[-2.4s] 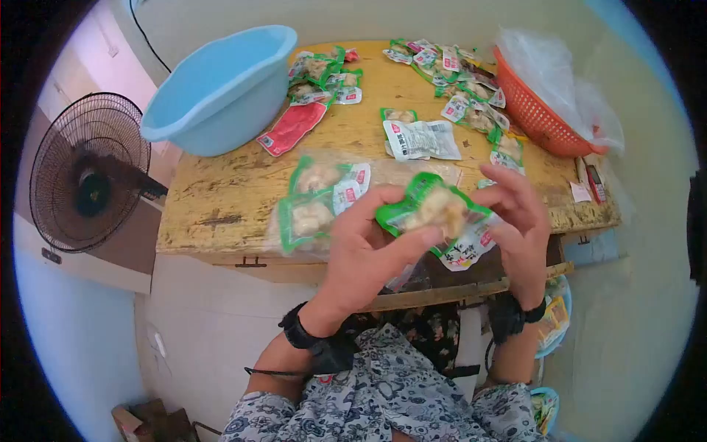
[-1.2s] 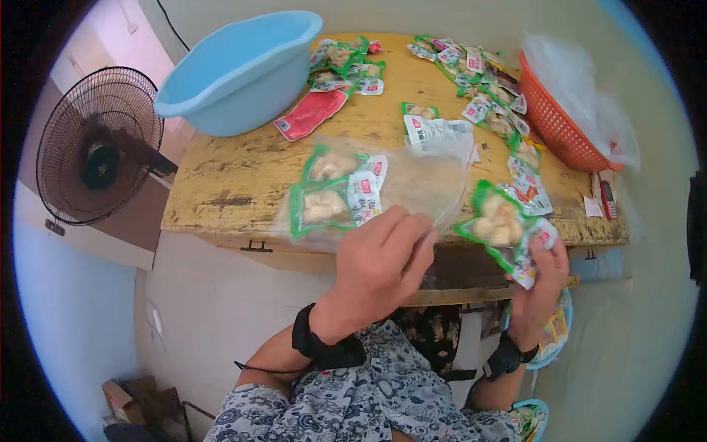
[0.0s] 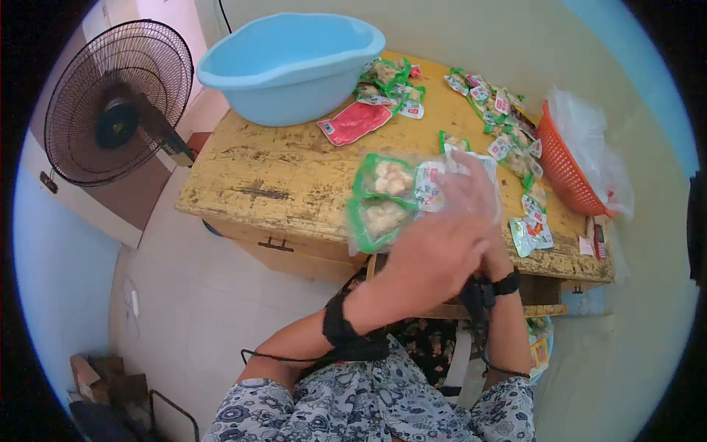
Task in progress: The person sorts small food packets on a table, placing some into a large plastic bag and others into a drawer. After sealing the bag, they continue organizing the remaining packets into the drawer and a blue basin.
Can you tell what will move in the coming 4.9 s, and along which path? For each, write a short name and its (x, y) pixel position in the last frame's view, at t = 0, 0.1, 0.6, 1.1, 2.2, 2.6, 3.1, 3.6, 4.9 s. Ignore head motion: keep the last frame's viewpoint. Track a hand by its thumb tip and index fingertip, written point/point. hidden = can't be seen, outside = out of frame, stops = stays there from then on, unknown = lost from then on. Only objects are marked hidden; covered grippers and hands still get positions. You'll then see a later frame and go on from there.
clear zip plastic bag: (414, 199) (428, 191) (426, 201) (421, 208) (435, 200) (431, 198) (426, 201) stops
green snack packet: (407, 218) (407, 218) (412, 219) (407, 221) (421, 213) (421, 213) (421, 213) (421, 213) (400, 213)
green snack packet: (511, 156) (511, 156) (511, 156) (511, 156) (511, 156) (511, 151) (543, 203) (500, 280) (448, 224)
left hand: (482, 248)/(488, 227) (440, 223)/(445, 194) (402, 201)/(394, 148) (399, 194)/(384, 151) (396, 193)/(405, 160) (397, 194)/(403, 160) (402, 204)/(399, 156) (476, 293)/(485, 250) (496, 247)/(506, 234)
right hand: (447, 185)/(449, 155) (446, 198)/(452, 160) (440, 207)/(466, 158) (433, 231)/(436, 195) (531, 167)/(532, 157) (507, 171)/(516, 161) (549, 220)/(552, 190) (516, 290)/(521, 258) (480, 221)/(473, 209)

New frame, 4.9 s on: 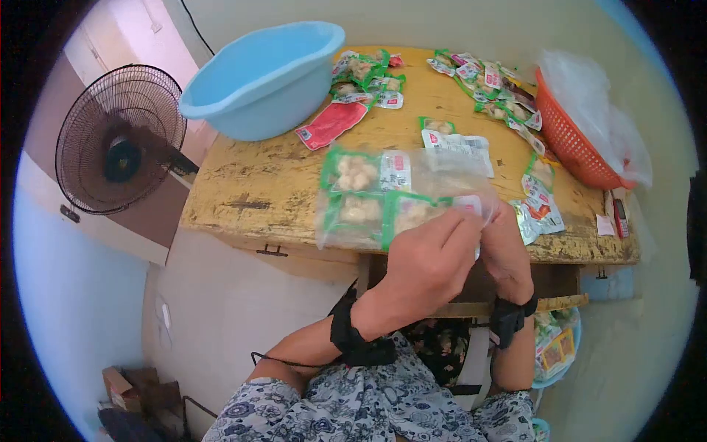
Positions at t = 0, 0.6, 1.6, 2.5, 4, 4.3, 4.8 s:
clear zip plastic bag: (398, 197) (397, 200) (401, 204) (408, 207) (403, 194) (398, 198) (399, 199)
green snack packet: (429, 215) (400, 231) (370, 221) (366, 224) stops
green snack packet: (437, 128) (437, 128) (437, 128) (441, 132) (499, 234) (461, 213) (463, 224)
left hand: (472, 238)/(481, 222) (400, 237)/(390, 201) (350, 206)/(339, 167) (433, 134)/(425, 111) (456, 239)/(463, 225) (456, 256)/(470, 240) (448, 252)/(454, 239)
right hand: (460, 210)/(453, 197) (412, 227)/(414, 205) (499, 212)/(496, 205) (482, 225)/(482, 211) (523, 239)/(518, 241) (497, 213)/(495, 225) (500, 233)/(493, 233)

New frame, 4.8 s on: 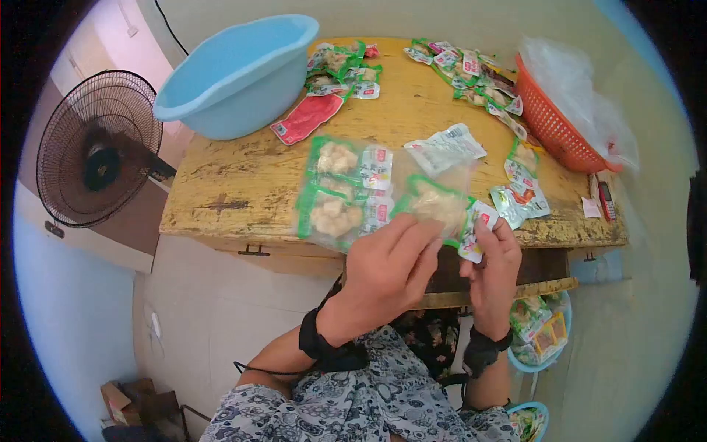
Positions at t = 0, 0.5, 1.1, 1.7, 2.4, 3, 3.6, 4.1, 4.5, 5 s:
clear zip plastic bag: (379, 190) (382, 194) (385, 186) (389, 198) (391, 202) (427, 219) (427, 219) (408, 203) (406, 199) (395, 197)
green snack packet: (342, 217) (347, 217) (323, 212) (350, 219) (350, 220) (356, 222) (366, 223) (365, 220) (360, 218) (351, 216)
green snack packet: (446, 212) (432, 187) (429, 184) (430, 186) (429, 185) (437, 187) (449, 190) (443, 185) (440, 184) (432, 181)
green snack packet: (367, 82) (367, 82) (367, 82) (370, 78) (371, 53) (466, 189) (525, 259) (488, 239) (438, 218) (425, 212)
left hand: (433, 243)/(438, 228) (444, 251)/(454, 234) (416, 233)/(421, 210) (367, 86)/(357, 77) (361, 57)/(350, 65) (447, 184)/(446, 143) (462, 259)/(465, 207) (450, 250)/(453, 242) (453, 245)/(459, 230) (445, 251)/(443, 230)
right hand: (485, 220)/(478, 220) (460, 193)/(457, 193) (474, 195)/(477, 191) (482, 205)/(481, 198) (479, 205)/(477, 199) (485, 248)/(514, 214) (545, 270)/(538, 258) (506, 242)/(498, 233) (454, 226)/(465, 216) (450, 227)/(467, 235)

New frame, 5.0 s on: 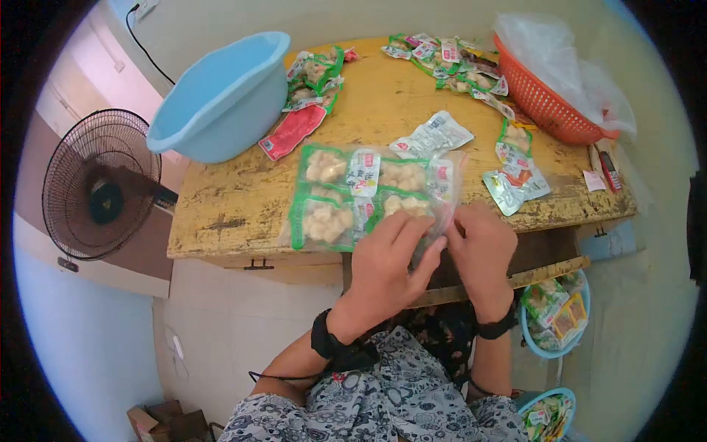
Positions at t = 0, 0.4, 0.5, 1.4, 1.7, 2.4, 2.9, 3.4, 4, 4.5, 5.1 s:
clear zip plastic bag: (373, 197) (384, 201) (371, 197) (377, 197) (377, 200) (377, 200) (371, 198) (345, 198) (362, 197) (370, 195) (378, 194)
green snack packet: (334, 221) (344, 228) (330, 224) (335, 225) (334, 225) (334, 225) (331, 226) (309, 225) (317, 224) (325, 223) (334, 221)
green snack packet: (411, 208) (418, 214) (418, 215) (422, 216) (419, 215) (419, 215) hidden hidden (398, 208) (410, 212) (424, 217)
green snack packet: (304, 97) (304, 97) (304, 97) (309, 74) (349, 70) (514, 246) (486, 207) (468, 199) (420, 173) (420, 166) (420, 172)
left hand: (436, 245)/(431, 223) (348, 157)/(340, 142) (326, 121)/(319, 109) (291, 72)/(287, 72) (312, 76)/(314, 76) (449, 282)/(453, 257) (450, 229)/(445, 206) (420, 186)/(418, 170) (446, 221)/(453, 202) (438, 225)/(446, 200) (321, 102)/(319, 97)
right hand: (442, 219)/(461, 225) (467, 202)/(480, 220) (471, 201)/(480, 220) (478, 204)/(485, 218) (506, 211)/(494, 214) (531, 252)/(527, 242) (501, 213)/(501, 201) (482, 201)/(490, 202) (435, 185)/(438, 180) (452, 188)/(473, 164) (497, 208)/(498, 198)

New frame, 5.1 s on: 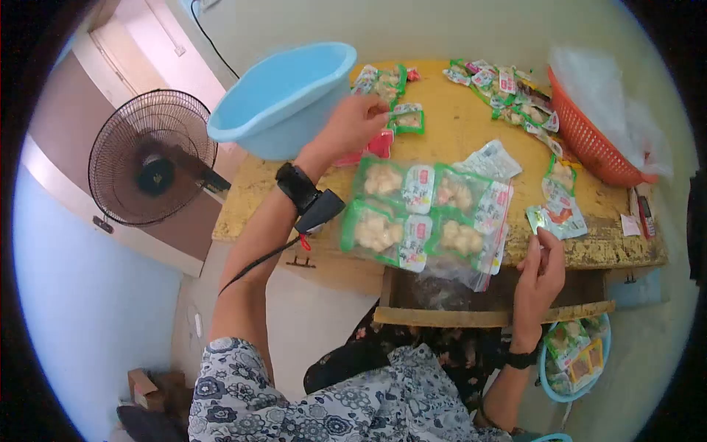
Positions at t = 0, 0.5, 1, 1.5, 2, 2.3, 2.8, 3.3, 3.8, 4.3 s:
clear zip plastic bag: (424, 218) (424, 218) (424, 218) (424, 218) (424, 218) (430, 214) (427, 213) (422, 213) (422, 216) (440, 231)
green snack packet: (407, 118) (411, 117) (435, 84) (513, 277) (538, 275) (525, 273) (518, 259) (487, 240) (450, 232) (457, 252)
left hand: (384, 119)/(382, 113) (411, 130)/(404, 115) (417, 86)/(423, 93) (491, 277)/(505, 259) (481, 270)/(477, 237) (484, 264)/(481, 253) (478, 255)/(475, 248) (482, 260)/(480, 248) (483, 265)/(483, 247) (469, 217)/(490, 162)
right hand: (536, 242)/(538, 233) (535, 242)/(535, 234) (534, 244)/(535, 236) (531, 287)/(536, 266) (558, 283)/(560, 273) (544, 276)/(543, 263) (536, 256)/(532, 243) (500, 241)/(499, 242) (484, 251)/(492, 242) (468, 300)/(521, 263)

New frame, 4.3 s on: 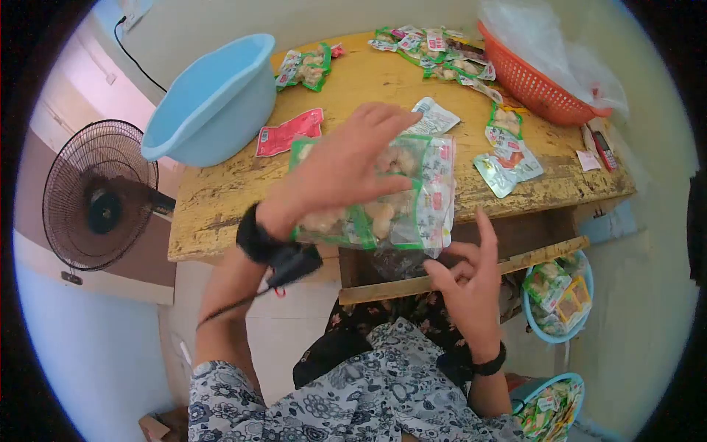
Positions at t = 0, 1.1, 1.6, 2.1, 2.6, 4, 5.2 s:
clear zip plastic bag: (381, 197) (314, 93) (319, 107) (314, 101) (357, 158) (348, 98) (308, 128)
green snack packet: (420, 160) (260, 83) (263, 82) (257, 80) hidden hidden hidden
green snack packet: (407, 215) (370, 68) (368, 70) (368, 62) hidden hidden hidden
left hand: (410, 176)/(421, 115) (268, 74)/(270, 43) (272, 60)/(275, 40) (269, 53)/(272, 35) (321, 105)/(318, 97) (299, 73)/(319, 77) (268, 172)/(262, 115)
right hand: (429, 263)/(478, 214) (393, 8)/outside (382, 8)/outside outside (411, 109)/(415, 105) (417, 103)/(409, 65) (366, 129)/(369, 98)

